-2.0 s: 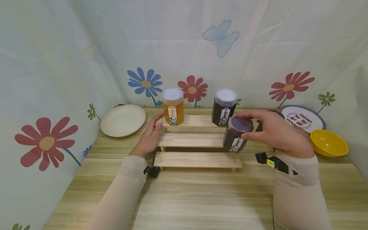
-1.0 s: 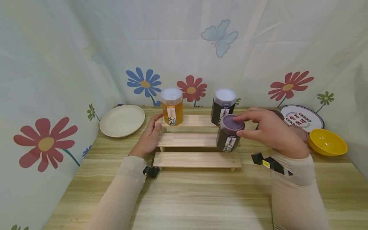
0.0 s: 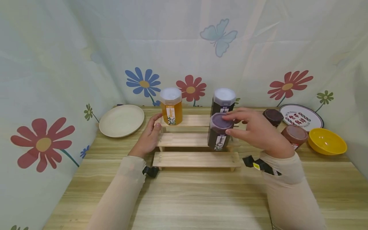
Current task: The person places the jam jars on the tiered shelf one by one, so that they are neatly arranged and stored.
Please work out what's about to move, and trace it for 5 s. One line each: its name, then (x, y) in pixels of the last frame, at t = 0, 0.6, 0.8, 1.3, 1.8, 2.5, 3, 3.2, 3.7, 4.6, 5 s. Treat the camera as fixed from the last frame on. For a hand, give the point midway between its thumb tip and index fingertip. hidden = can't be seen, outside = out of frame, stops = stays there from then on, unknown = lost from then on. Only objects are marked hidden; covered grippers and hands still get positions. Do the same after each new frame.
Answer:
dark jam jar with light purple lid: (220, 132) (214, 130) (213, 130) (211, 130) (207, 130) (204, 130) (203, 130) (203, 130) (202, 130) (200, 130) (199, 130)
right hand: (220, 125) (214, 123) (213, 123) (211, 123) (206, 123) (203, 123) (202, 123) (202, 123) (201, 122) (199, 123) (197, 123)

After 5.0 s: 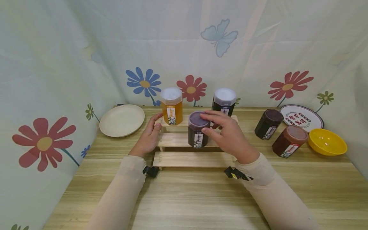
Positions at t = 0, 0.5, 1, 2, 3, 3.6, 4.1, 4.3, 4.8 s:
dark jam jar with dark purple lid: (269, 124) (269, 124) (269, 124) (268, 124) (266, 126) (266, 126) (266, 127) (266, 128) (262, 132)
right hand: (198, 123) (201, 120) (240, 109) (270, 113) (264, 118) (263, 118) (261, 119) (259, 119) (255, 123)

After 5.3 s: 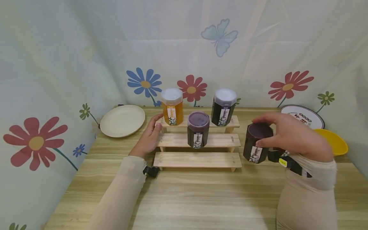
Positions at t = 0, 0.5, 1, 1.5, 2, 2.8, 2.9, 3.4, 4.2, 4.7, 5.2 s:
dark jam jar with dark purple lid: (257, 143) (244, 148) (233, 151) (227, 152) (226, 152) (215, 152) (214, 152) (211, 152) (209, 154) (204, 155) (203, 155)
right hand: (248, 133) (234, 139) (226, 143) (221, 145) (224, 144) (212, 144) (211, 145) (208, 145) (206, 149) (201, 149) (200, 148)

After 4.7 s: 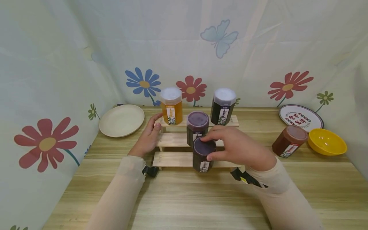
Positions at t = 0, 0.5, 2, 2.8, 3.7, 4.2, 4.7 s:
dark jam jar with dark purple lid: (204, 155) (202, 155) (198, 155) (195, 155) (187, 154) (187, 153) (182, 152)
right hand: (201, 149) (199, 148) (194, 150) (192, 152) (186, 152) (188, 152) (183, 150)

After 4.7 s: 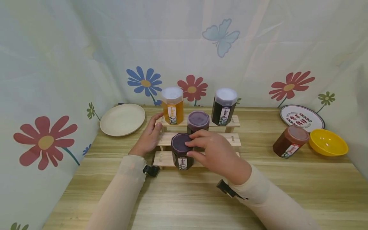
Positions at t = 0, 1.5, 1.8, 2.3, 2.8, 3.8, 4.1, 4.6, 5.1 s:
dark jam jar with dark purple lid: (183, 151) (173, 151) stops
red jam jar: (290, 142) (290, 142) (290, 142) (290, 142) (290, 142) (290, 142) (285, 144) (272, 137) (257, 133)
right hand: (183, 149) (173, 148) (172, 147) (171, 148) (198, 145) (277, 121) (279, 125) (264, 123) (251, 124)

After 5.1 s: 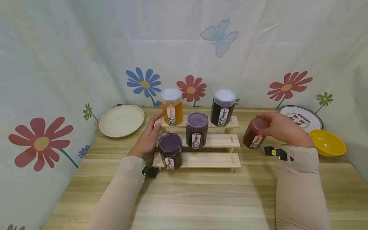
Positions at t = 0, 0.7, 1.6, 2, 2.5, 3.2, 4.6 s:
red jam jar: (255, 133) (254, 133) (255, 133) (258, 132) (257, 139) (249, 149) (234, 152)
right hand: (250, 125) (249, 125) (248, 124) (251, 124) (250, 129) (241, 138) (233, 143)

